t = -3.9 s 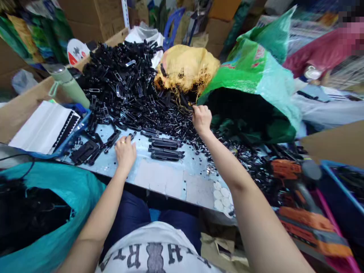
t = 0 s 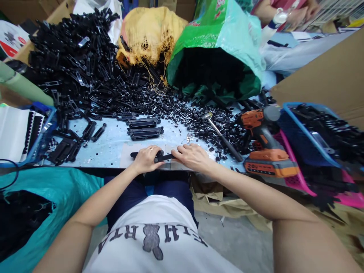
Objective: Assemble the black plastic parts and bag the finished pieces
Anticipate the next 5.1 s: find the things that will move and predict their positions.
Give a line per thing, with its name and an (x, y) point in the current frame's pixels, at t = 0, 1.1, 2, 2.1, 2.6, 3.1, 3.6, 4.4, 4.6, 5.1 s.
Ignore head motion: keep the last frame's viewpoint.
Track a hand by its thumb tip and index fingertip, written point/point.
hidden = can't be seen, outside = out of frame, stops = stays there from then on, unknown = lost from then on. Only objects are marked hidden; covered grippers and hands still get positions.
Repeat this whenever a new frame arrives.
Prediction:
black plastic base plate: (147, 155) (153, 151) (152, 152) (151, 153) (152, 153) (154, 153) (157, 154) (154, 165) (147, 149) (139, 144)
long black forked bracket: (171, 157) (180, 154) (172, 155) (172, 155) (173, 155) (170, 156) (171, 154) (168, 166) hidden hidden
left hand: (164, 162)/(161, 152) (143, 139)/(142, 140) (140, 154)/(143, 148) (141, 154)/(144, 148) (140, 155)/(144, 149) (155, 160)/(157, 150) (163, 160)/(164, 148) (160, 174)/(158, 160) (147, 154)/(151, 148) (103, 131)/(96, 127)
right hand: (173, 159)/(175, 155) (185, 128)/(183, 128) (166, 144)/(169, 145) (165, 143)/(169, 144) (167, 143)/(171, 145) (169, 161)/(166, 147) (171, 160)/(168, 148) (148, 140)/(147, 135) (151, 92)/(151, 89) (157, 71)/(158, 67)

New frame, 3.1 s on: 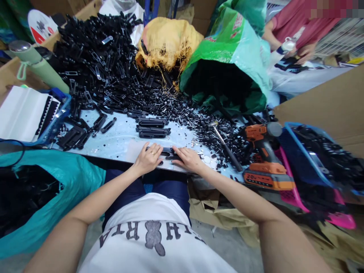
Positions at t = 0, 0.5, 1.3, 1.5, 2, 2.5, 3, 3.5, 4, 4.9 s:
black plastic base plate: (160, 151) (163, 152) (162, 160) (154, 145) (148, 139) stops
long black forked bracket: (173, 157) (174, 155) (172, 165) hidden hidden hidden hidden hidden hidden hidden
black plastic base plate: hidden hidden hidden hidden (169, 69) (195, 85) (173, 149) (171, 152) (182, 145) (167, 145)
black plastic link arm: hidden hidden hidden hidden (108, 123) (132, 133) (162, 144) (158, 142) (161, 154) (163, 147)
left hand: (161, 157)/(164, 149) (168, 159)/(169, 148) (165, 171)/(164, 158) (153, 151)/(157, 146) (114, 124)/(108, 119) unknown
right hand: (173, 161)/(171, 147) (175, 160)/(172, 149) (159, 137)/(158, 132) (164, 94)/(164, 91) (171, 75)/(173, 73) (193, 98)/(199, 80) (175, 144)/(170, 135) (174, 149)/(168, 137) (186, 139)/(178, 130) (165, 152)/(166, 136)

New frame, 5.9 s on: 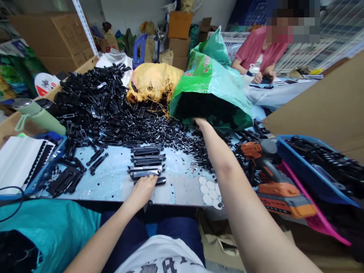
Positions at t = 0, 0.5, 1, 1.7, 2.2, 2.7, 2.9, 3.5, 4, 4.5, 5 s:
black plastic base plate: (151, 180) (151, 186) (149, 191) (162, 187) (162, 187) (162, 187) (162, 187) (161, 187) (166, 188) (161, 190) (165, 190)
long black forked bracket: hidden (175, 197) (174, 193) (189, 193) (189, 193) (189, 193) (189, 193) (182, 192) stops
left hand: (147, 185)/(158, 179) (161, 189)/(163, 182) (167, 200)/(163, 187) (177, 147)/(177, 148) (176, 159)/(178, 158) (145, 173)/(145, 172) (144, 181)/(144, 179) (148, 182)/(150, 180) (161, 191)/(163, 182) (175, 197)/(173, 185) (169, 199)/(167, 187)

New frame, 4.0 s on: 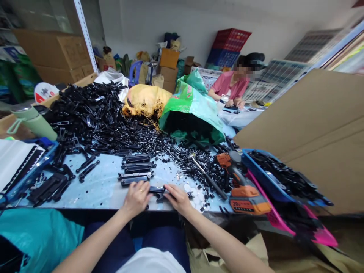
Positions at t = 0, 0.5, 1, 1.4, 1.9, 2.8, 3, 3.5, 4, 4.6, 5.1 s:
black plastic base plate: (155, 190) (150, 194) (154, 193) (158, 255) (134, 194) (132, 179) stops
long black forked bracket: (169, 195) (169, 196) (169, 196) (182, 264) hidden hidden hidden hidden hidden hidden hidden
black plastic base plate: hidden hidden hidden hidden hidden (127, 120) (134, 128) (144, 187) (148, 184) (145, 185) (150, 188)
black plastic link arm: hidden hidden hidden hidden hidden (90, 165) (90, 167) (131, 179) (140, 178) (139, 183) hidden
left hand: (151, 194)/(152, 186) (162, 200)/(161, 189) (157, 202)/(156, 191) (142, 239)/(155, 240) (138, 200)/(143, 189) (87, 173)/(87, 168) (88, 171)/(86, 171) (129, 179)/(129, 178) (139, 182)/(142, 171) (138, 186)/(137, 176) (148, 189)/(156, 184)
right hand: (167, 196)/(164, 186) (168, 200)/(164, 187) (168, 202)/(171, 191) (172, 240)/(158, 237) (131, 181)/(130, 163) (132, 124)/(127, 123) (139, 132)/(139, 126) (150, 194)/(146, 183) (152, 187)/(147, 175) (151, 180)/(148, 171) (196, 146)/(194, 144)

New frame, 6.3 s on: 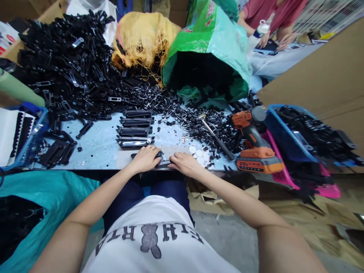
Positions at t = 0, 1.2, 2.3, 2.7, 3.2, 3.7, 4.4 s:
black plastic base plate: (147, 155) (151, 155) (151, 156) (152, 156) (152, 155) (157, 169) (157, 177)
long black forked bracket: (167, 162) (176, 157) (177, 157) (178, 158) (178, 157) (173, 172) (171, 177)
left hand: (161, 159)/(161, 151) (137, 142)/(137, 143) (139, 158)/(142, 152) (137, 157)/(141, 152) (140, 160)/(141, 152) (158, 173)/(152, 166) (150, 179)/(152, 177)
right hand: (169, 167)/(173, 162) (172, 134)/(171, 135) (166, 162)/(162, 155) (167, 163)/(162, 155) (166, 165)/(162, 154) (172, 165)/(181, 161) (170, 173)/(182, 169)

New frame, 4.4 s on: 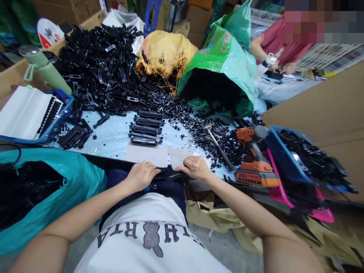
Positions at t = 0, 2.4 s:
orange cordless drill: (254, 148) (168, 100)
black plastic base plate: (162, 174) (146, 155)
left hand: (158, 172)/(158, 172) (166, 131)/(158, 118)
right hand: (177, 170)/(187, 169) (161, 109)/(161, 107)

